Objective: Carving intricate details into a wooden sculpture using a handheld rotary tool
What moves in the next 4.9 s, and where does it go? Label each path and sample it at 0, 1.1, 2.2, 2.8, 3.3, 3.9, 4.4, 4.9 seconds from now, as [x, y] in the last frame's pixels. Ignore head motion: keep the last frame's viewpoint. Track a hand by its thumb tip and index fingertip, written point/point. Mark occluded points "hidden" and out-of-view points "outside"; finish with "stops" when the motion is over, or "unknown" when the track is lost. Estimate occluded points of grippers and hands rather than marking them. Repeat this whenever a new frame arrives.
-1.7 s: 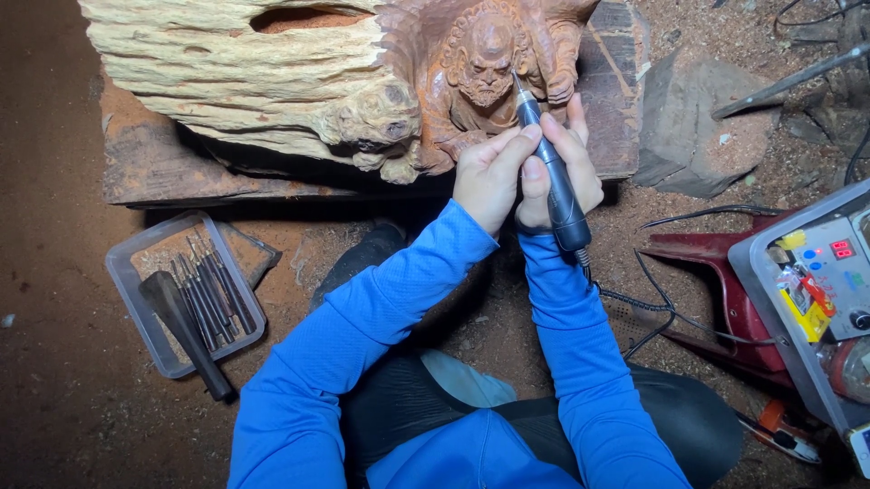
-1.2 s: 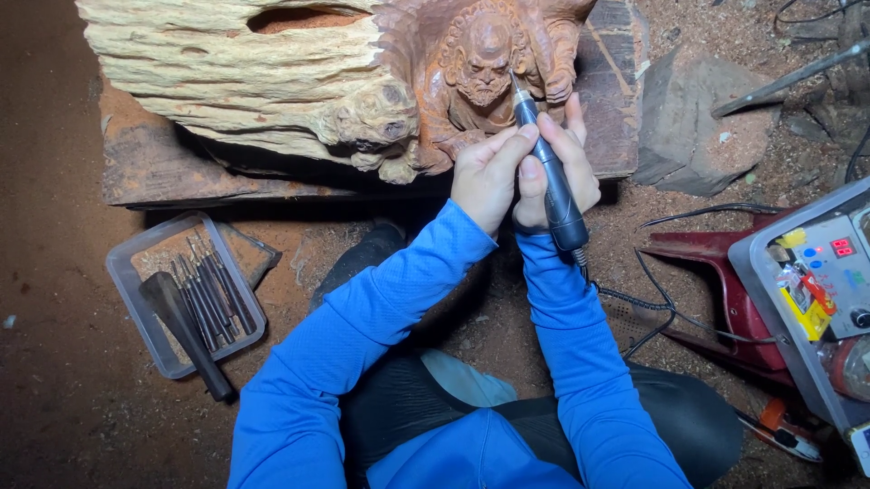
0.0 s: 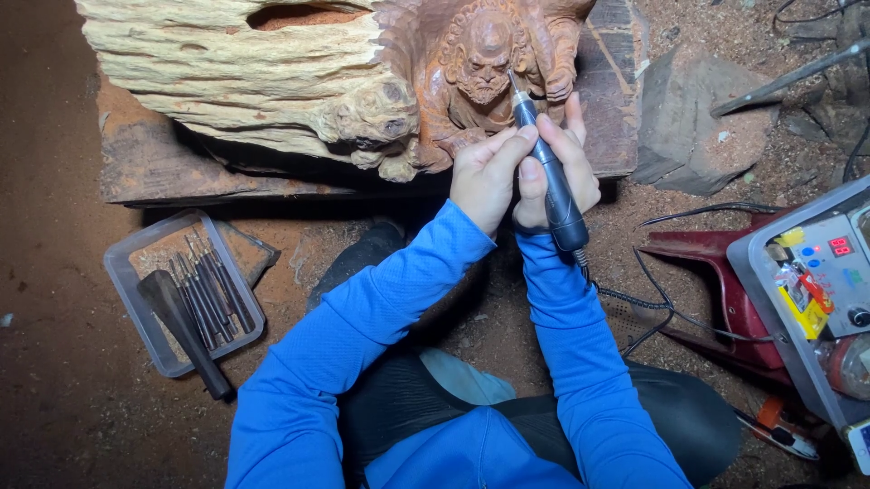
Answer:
black handheld rotary carving tool: [548, 174] [548, 176] [549, 169] [549, 197] [485, 186] [479, 174] [497, 164] [501, 161]
left hand: [528, 131]/[540, 131] [527, 135]/[538, 127] [534, 129]/[541, 115] [532, 153]/[544, 144] [465, 137]/[486, 143] [463, 120]/[486, 121] [477, 106]/[500, 111] [484, 105]/[505, 110]
right hand: [528, 159]/[540, 119] [528, 160]/[539, 121] [531, 151]/[544, 113] [525, 183]/[546, 139] [449, 171]/[464, 130] [446, 157]/[462, 113] [466, 137]/[482, 96] [469, 132]/[483, 91]

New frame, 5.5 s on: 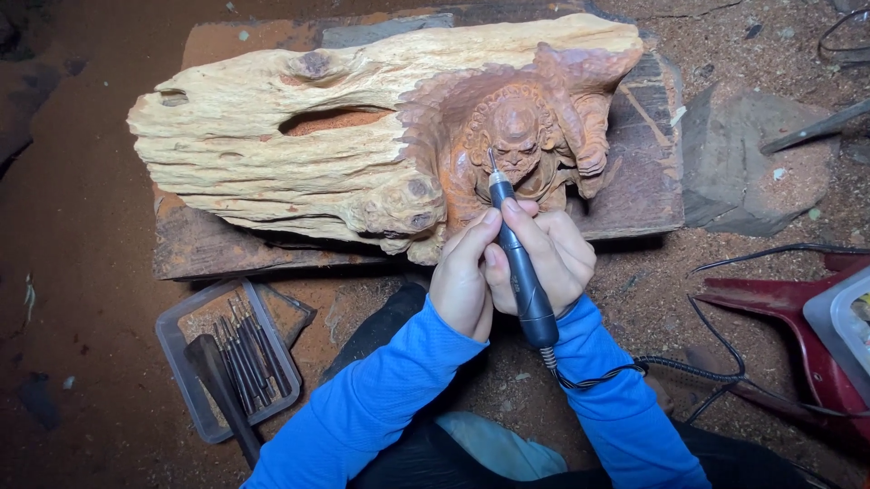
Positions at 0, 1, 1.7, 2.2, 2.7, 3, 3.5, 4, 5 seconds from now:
black handheld rotary carving tool: [521, 262] [500, 276] [504, 291] [610, 289] [701, 287] [634, 301] [518, 292] [513, 263] [504, 263]
left hand: [499, 206]/[523, 209] [484, 223]/[508, 224] [480, 247]/[503, 236] unknown
right hand: [488, 241]/[501, 201] [460, 260]/[475, 221] [471, 279]/[497, 230] [726, 279]/[708, 240] [701, 286]/[703, 243] [642, 339]/[658, 236] [469, 294]/[491, 241] [454, 266]/[471, 224] [449, 261]/[463, 222]

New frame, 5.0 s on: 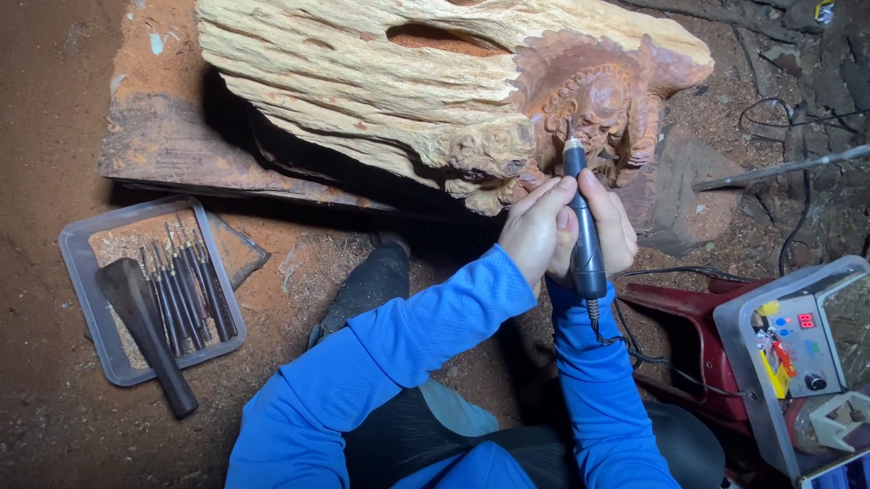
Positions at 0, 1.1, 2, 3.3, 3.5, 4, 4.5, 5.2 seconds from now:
black handheld rotary carving tool: [582, 220] [590, 233] [587, 244] stops
left hand: [573, 179]/[573, 181] [581, 196]/[588, 200] [585, 207]/[584, 198] [581, 212]/[586, 201] [579, 214]/[586, 202] [569, 210]/[576, 199] [572, 214]/[577, 202] [576, 215]/[581, 203]
right hand: [561, 202]/[579, 170] [572, 214]/[594, 185] [566, 234]/[590, 201] [573, 236]/[593, 204] [573, 238]/[593, 205] [570, 238]/[586, 203] [575, 239]/[592, 204] [577, 242]/[594, 208]

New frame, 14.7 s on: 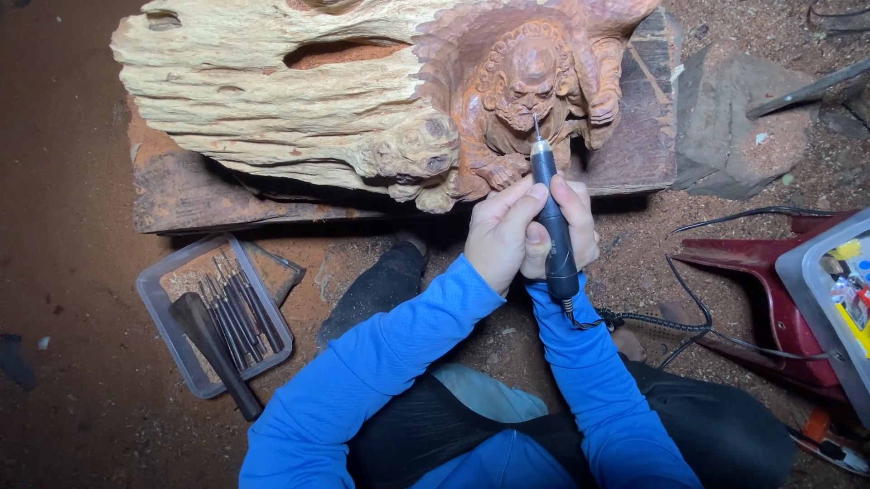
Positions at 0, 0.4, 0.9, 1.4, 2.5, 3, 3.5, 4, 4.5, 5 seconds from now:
black handheld rotary carving tool: [552, 221] [550, 222] [546, 218] [545, 220] [537, 229] [534, 229] [537, 258] [577, 234] [565, 225] [565, 221]
left hand: [548, 191]/[556, 167] [544, 192]/[551, 170] [531, 189]/[541, 169] [532, 189]/[542, 169] [521, 197]/[533, 187] [512, 192]/[534, 173] [559, 202]/[547, 209] [567, 185]/[577, 178] [556, 178]/[566, 169] [549, 177]/[558, 168]
right hand: [524, 219]/[551, 173] [525, 222]/[548, 177] [521, 223]/[540, 174] [520, 224]/[539, 174] [506, 237]/[527, 196] [525, 262]/[567, 197] [569, 263]/[563, 232] [539, 232]/[569, 183] [533, 216]/[555, 178] [540, 210]/[555, 175]

